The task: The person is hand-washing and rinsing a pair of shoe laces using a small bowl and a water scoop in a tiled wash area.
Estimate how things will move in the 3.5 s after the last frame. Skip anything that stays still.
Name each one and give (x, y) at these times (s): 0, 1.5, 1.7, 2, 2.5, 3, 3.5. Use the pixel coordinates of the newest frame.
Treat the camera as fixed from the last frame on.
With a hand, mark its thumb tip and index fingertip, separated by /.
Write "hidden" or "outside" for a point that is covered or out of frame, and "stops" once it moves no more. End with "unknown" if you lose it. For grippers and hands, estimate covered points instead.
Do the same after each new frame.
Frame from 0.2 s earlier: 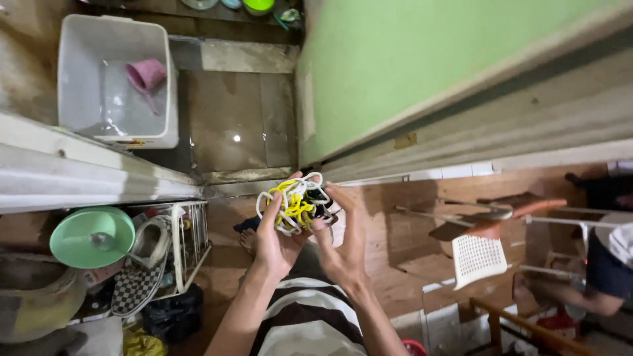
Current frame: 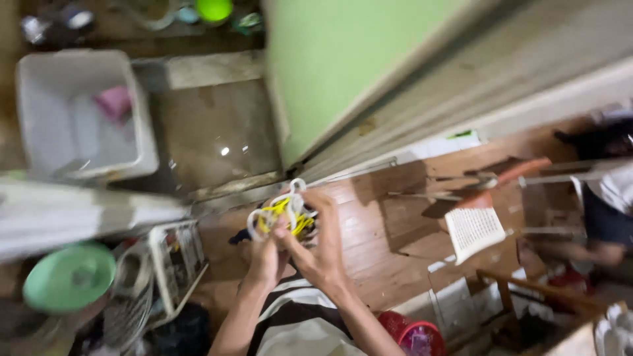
bunch of white, yellow and black shoelaces: (283, 215) (486, 157) (516, 118) (536, 97) (551, 68) (561, 27) (480, 18)
chair with brown backrest and white perforated seat: (474, 212) (560, 178) (548, 172) (556, 162) (556, 177) hidden hidden
left hand: (284, 215)/(282, 200) (487, 144)/(487, 145) (519, 107)/(518, 111) (537, 85)/(538, 90) (551, 57)/(551, 62) (560, 19)/(556, 22) (479, 13)/(475, 16)
right hand: (279, 232)/(301, 195) (563, 166)/(585, 145) (542, 151)/(539, 158) (544, 144)/(549, 150) (539, 177)/(537, 185) (561, 98)/(562, 103) (502, 33)/(499, 40)

